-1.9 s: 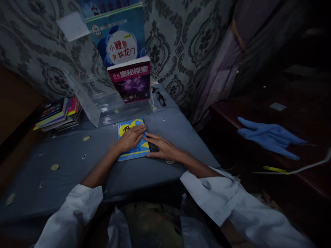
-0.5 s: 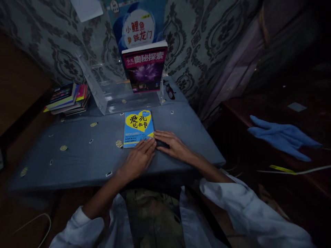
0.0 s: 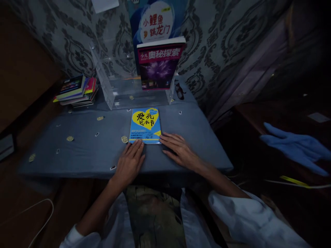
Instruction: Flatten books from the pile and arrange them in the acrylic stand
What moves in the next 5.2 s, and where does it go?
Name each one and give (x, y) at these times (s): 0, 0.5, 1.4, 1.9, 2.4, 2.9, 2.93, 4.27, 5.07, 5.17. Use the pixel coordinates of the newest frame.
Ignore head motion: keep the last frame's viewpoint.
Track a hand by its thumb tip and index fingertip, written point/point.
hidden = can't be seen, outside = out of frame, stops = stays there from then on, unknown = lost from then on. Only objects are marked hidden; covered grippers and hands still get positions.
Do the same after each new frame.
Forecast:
blue book with yellow heart: (145, 126) (145, 126) (145, 126) (145, 126) (146, 127) (149, 119) (149, 117) (153, 72) (162, 54) (162, 57)
left hand: (143, 155)/(146, 142) (135, 154)/(139, 142) (135, 152)/(138, 143) (141, 126)/(139, 118) (140, 112)/(138, 112) (144, 106)/(137, 100) (144, 104)/(136, 98) (139, 88)/(138, 75) (143, 72)/(143, 66) (143, 74)/(143, 68)
right hand: (163, 151)/(156, 141) (139, 158)/(132, 144) (142, 117)/(142, 110) (148, 125)/(150, 115) (150, 123)/(152, 113) (155, 108)/(157, 106) (156, 107)/(158, 104) unknown

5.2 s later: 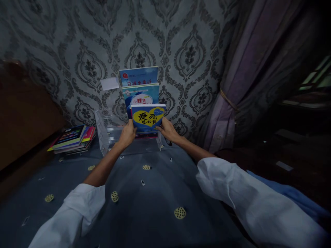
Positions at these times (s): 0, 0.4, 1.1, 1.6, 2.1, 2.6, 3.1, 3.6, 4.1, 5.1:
left hand: (135, 128)/(135, 124) (135, 128)/(133, 124) (134, 126)/(134, 125) (133, 126)/(134, 125) (134, 126)/(134, 125) (132, 120)/(130, 112) (131, 119)/(130, 108) (128, 128)/(127, 117) (104, 151)/(107, 144) (85, 141)/(78, 137)
right hand: (156, 126)/(154, 119) (156, 126)/(156, 121) (157, 124)/(155, 119) (157, 124)/(154, 122) (157, 124)/(155, 120) (156, 118)/(157, 108) (154, 114)/(154, 104) (157, 118)/(159, 106) (123, 177)/(117, 175) (111, 194)/(106, 194)

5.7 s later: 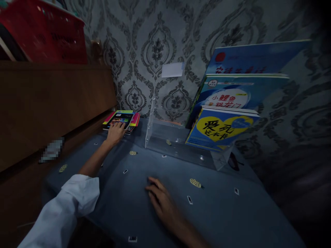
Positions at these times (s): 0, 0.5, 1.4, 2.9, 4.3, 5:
black book with colorful pictures: (118, 123) (126, 163) (138, 178) (173, 192) stops
left hand: (126, 129)/(126, 124) (132, 174)/(134, 163) (137, 168)/(136, 158) (159, 168)/(164, 166) (178, 174)/(185, 171) (179, 176)/(192, 172)
right hand: (150, 193)/(144, 190) (151, 191)/(144, 187) (161, 187)/(156, 179) (195, 182)/(186, 174) stops

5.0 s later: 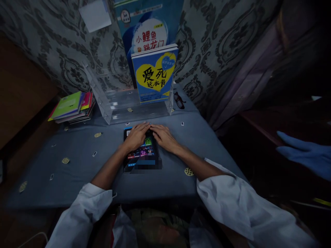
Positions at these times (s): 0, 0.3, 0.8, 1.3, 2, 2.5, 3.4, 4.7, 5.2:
left hand: (143, 134)/(152, 125) (143, 134)/(153, 125) (145, 134)/(147, 127) (139, 134)/(132, 127) (139, 133)/(132, 128) (137, 135)/(134, 127) (147, 132)/(150, 125) (148, 133)/(152, 126) (149, 135)/(153, 129)
right hand: (154, 133)/(147, 129) (153, 134)/(146, 128) (150, 136)/(146, 129) (148, 132)/(146, 126) (148, 132)/(146, 126) (147, 132)/(145, 126) (152, 129)/(148, 119) (154, 131)/(149, 124) (154, 132)/(150, 125)

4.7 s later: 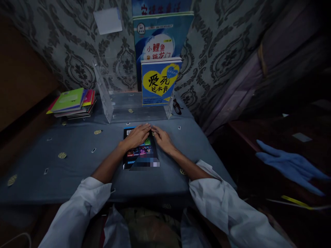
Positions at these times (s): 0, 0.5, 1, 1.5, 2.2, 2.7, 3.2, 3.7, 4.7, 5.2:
black book with colorful pictures: (139, 147) (139, 147) (139, 147) (139, 147) (138, 143) (137, 144) (137, 141) stops
left hand: (148, 133)/(152, 128) (149, 135)/(153, 130) (149, 137)/(153, 132) (150, 139)/(153, 134) (148, 135)/(152, 130) (148, 136)/(152, 131) (149, 138)/(152, 130) (149, 136)/(151, 130) (154, 157)/(154, 136) (153, 156)/(153, 135)
right hand: (153, 132)/(149, 125) (154, 133)/(150, 126) (154, 134)/(150, 127) (154, 135)/(150, 129) (151, 131)/(148, 126) (152, 132)/(148, 128) (151, 131)/(147, 126) (151, 130)/(146, 126) (155, 137)/(149, 133) (154, 135)/(148, 132)

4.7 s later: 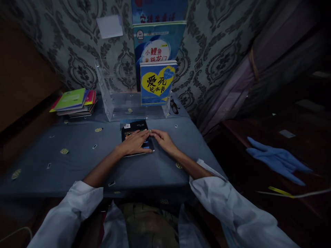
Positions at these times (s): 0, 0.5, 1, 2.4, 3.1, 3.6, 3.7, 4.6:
left hand: (153, 152)/(152, 134) (151, 151)/(152, 133) (151, 151)/(153, 137) (149, 158)/(154, 149) (143, 163)/(149, 152) (134, 165)/(136, 155) (134, 165)/(135, 155) (130, 167)/(132, 156)
right hand: (153, 134)/(147, 130) (152, 132)/(147, 130) (154, 138)/(148, 133) (159, 154)/(151, 145) (158, 155)/(151, 147) (157, 158)/(151, 149) (156, 159)/(151, 150) (132, 161)/(123, 152)

